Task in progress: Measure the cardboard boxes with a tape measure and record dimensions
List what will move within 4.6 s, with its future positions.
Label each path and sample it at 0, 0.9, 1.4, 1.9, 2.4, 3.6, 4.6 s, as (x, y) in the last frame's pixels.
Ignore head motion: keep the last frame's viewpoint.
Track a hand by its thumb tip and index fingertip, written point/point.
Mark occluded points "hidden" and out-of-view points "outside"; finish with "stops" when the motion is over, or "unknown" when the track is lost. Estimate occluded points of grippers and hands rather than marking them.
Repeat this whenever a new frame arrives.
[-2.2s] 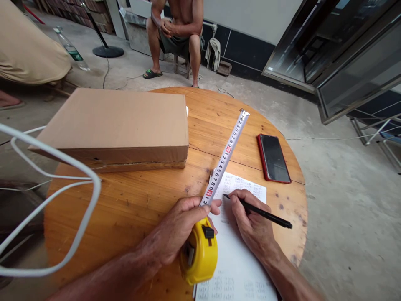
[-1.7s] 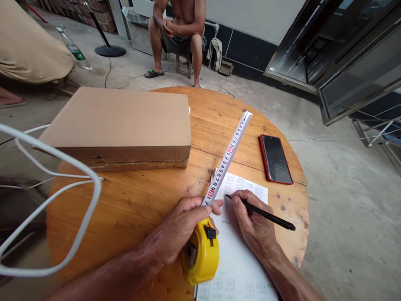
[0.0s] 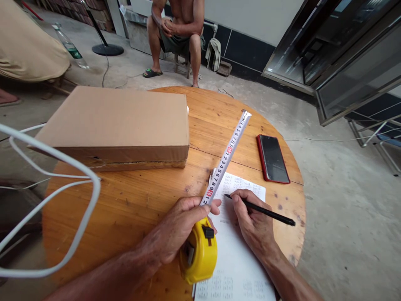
right hand: (236, 197)/(231, 200) (235, 197)/(231, 201) (235, 197)/(231, 202) (237, 197)/(234, 201) (236, 198)/(232, 203) (238, 198)/(234, 203) (248, 194)/(245, 186)

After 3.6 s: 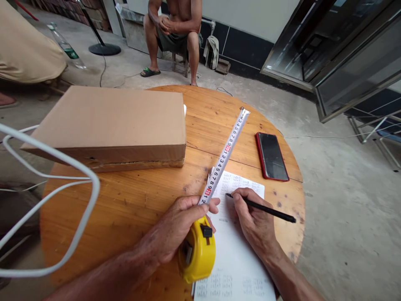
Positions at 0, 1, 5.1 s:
brown cardboard box: (114, 127) (114, 127) (100, 207)
right hand: (236, 196)/(233, 201) (246, 192)/(243, 184) (151, 256)/(96, 208)

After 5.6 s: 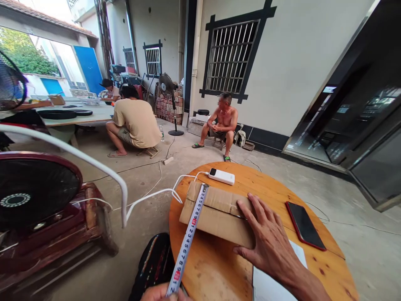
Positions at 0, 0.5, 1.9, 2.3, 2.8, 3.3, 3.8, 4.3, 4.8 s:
yellow tape measure: hidden (148, 288) (145, 290) (191, 284) (195, 284) (195, 285) outside outside outside
black pen: hidden (299, 266) (299, 266) (299, 266) (299, 266) (299, 266) (299, 266) (299, 266) (347, 268)
brown cardboard box: (219, 214) (219, 210) (222, 210) (224, 205) (223, 206) (223, 206) (232, 195) (227, 186) (227, 186)
right hand: (240, 244)/(241, 203) (248, 248)/(259, 198) (253, 203)/(250, 188) (254, 186)/(244, 194) (256, 188)/(244, 193) (256, 187)/(243, 193) (254, 204)/(255, 183) (276, 216)/(270, 207) (316, 260)/(309, 255)

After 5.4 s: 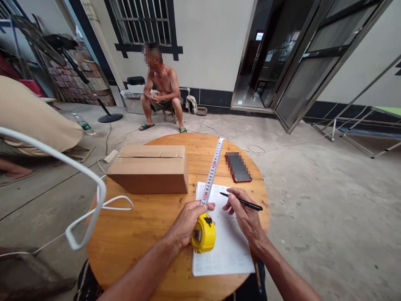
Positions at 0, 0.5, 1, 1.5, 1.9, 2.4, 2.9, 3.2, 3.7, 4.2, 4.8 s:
black pen: (242, 201) (234, 200) (231, 201) (230, 201) (231, 201) (232, 201) (231, 200) (232, 200) (237, 200) (233, 200) (233, 200)
right hand: (231, 195)/(228, 195) (220, 196)/(219, 200) (218, 197)/(217, 200) (217, 197)/(215, 201) (217, 198)/(215, 202) (219, 197)/(217, 201) (217, 197)/(216, 201) (218, 196)/(217, 200) (222, 196)/(221, 200) (220, 196)/(218, 200) (219, 197)/(218, 201)

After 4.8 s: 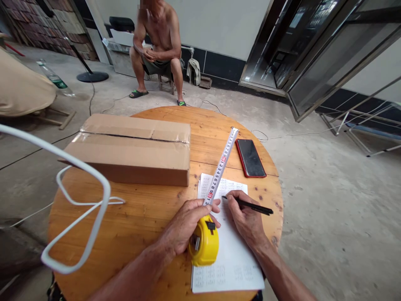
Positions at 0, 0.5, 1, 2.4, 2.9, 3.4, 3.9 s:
black pen: (248, 204) (251, 204) (250, 204) (251, 203) (253, 204) (258, 205) (235, 216)
right hand: (229, 197)/(227, 201) (232, 196)/(229, 199) (231, 196)/(228, 200) (232, 195)/(230, 199) (233, 196)/(231, 200) (241, 192)/(239, 188) (247, 215)/(231, 198)

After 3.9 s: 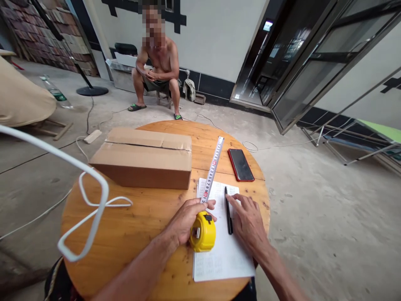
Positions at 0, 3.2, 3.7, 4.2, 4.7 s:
brown cardboard box: (144, 157) (130, 214) (137, 203) (137, 226) (145, 222)
right hand: (238, 212)/(225, 198) (165, 236)/(159, 183) (174, 219)/(194, 161) (181, 241)/(209, 185) (184, 235)/(205, 187)

